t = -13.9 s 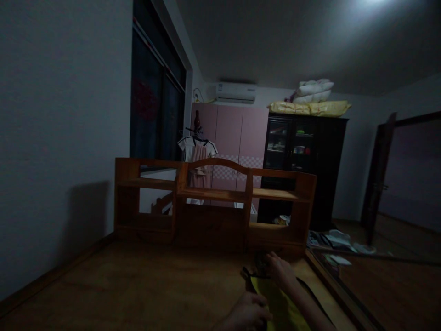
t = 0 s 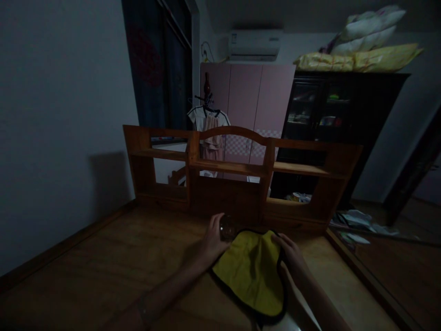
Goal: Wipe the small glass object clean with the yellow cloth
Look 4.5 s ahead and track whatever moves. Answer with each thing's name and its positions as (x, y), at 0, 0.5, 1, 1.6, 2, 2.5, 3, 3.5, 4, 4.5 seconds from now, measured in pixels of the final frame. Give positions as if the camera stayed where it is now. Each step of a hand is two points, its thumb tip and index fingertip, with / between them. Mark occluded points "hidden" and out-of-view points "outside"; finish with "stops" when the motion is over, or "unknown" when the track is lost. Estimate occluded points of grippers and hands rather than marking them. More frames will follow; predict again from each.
yellow cloth with black trim: (252, 271) (258, 277) (258, 286) (256, 293) (257, 299) (255, 301) (255, 300) (255, 301) (255, 300) (255, 294)
small round glass dish: (227, 228) (242, 249) (245, 256) (249, 265) (249, 270) (249, 271) (249, 271) (249, 271) (249, 270) (245, 259)
left hand: (229, 238)/(224, 214) (244, 266)/(242, 232) (248, 274)/(247, 238) (248, 288)/(255, 250) (251, 294)/(256, 253) (252, 296)/(257, 254) (253, 293)/(257, 255) (253, 294)/(257, 255) (248, 287)/(254, 252) (248, 277)/(245, 242)
right hand: (274, 237)/(272, 237) (267, 242)/(264, 241) (260, 251)/(259, 249) (255, 260)/(249, 252) (253, 265)/(247, 251) (255, 268)/(250, 253) (255, 268)/(250, 254) (255, 268)/(251, 249) (257, 264)/(252, 247) (261, 252)/(255, 247)

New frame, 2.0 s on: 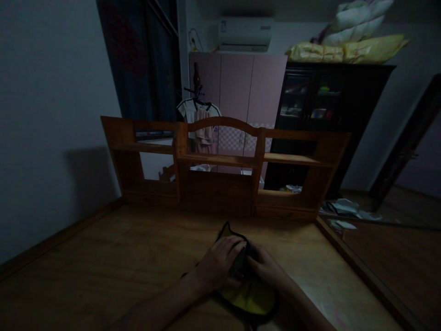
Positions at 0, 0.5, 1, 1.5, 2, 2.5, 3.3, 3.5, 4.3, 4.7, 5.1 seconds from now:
yellow cloth with black trim: (248, 290) (246, 292) (246, 290) (246, 292) (247, 290) (246, 285) (247, 293) (247, 295) (251, 297) (242, 307) (243, 308)
small round glass dish: (239, 261) (239, 262) (239, 262) (239, 263) (239, 262) (236, 251) (239, 259) stops
left hand: (242, 285)/(247, 245) (244, 286)/(248, 245) (245, 283)/(248, 246) (245, 284)/(248, 246) (240, 278)/(245, 244) (240, 268)/(236, 234) (243, 278)/(246, 242) (242, 278)/(244, 241) (247, 284)/(242, 242) (244, 277)/(242, 241) (244, 276)/(241, 240)
right hand: (244, 256)/(239, 243) (246, 259)/(242, 245) (247, 259)/(242, 245) (247, 259)/(243, 241) (249, 255)/(244, 238) (252, 243)/(247, 239) (245, 253)/(240, 245) (247, 251)/(242, 248) (249, 250)/(242, 245) (243, 254)/(237, 246) (244, 259)/(237, 246)

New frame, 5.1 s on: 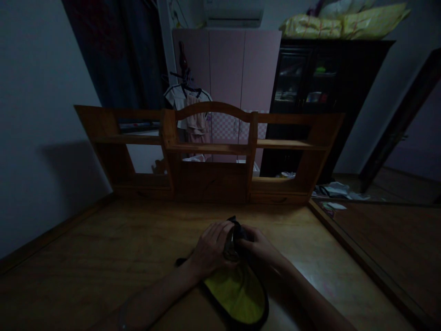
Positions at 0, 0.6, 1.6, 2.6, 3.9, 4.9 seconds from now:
left hand: (239, 259)/(234, 226) (235, 252)/(231, 223) (235, 250)/(229, 221) (236, 254)/(232, 223) (236, 254)/(231, 222) (236, 260)/(234, 225)
right hand: (238, 243)/(232, 232) (238, 239)/(233, 222) (247, 223)/(235, 214) (241, 229)/(234, 218) (240, 232)/(235, 221) (239, 239)/(235, 221)

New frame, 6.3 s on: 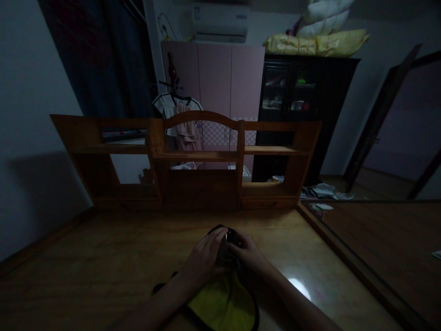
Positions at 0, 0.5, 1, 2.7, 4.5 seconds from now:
left hand: (229, 266)/(229, 232) (230, 269)/(227, 229) (232, 272)/(227, 231) stops
right hand: (228, 246)/(225, 232) (234, 234)/(226, 239) (228, 241)/(223, 235) (234, 235)/(226, 238) (233, 237)/(226, 238)

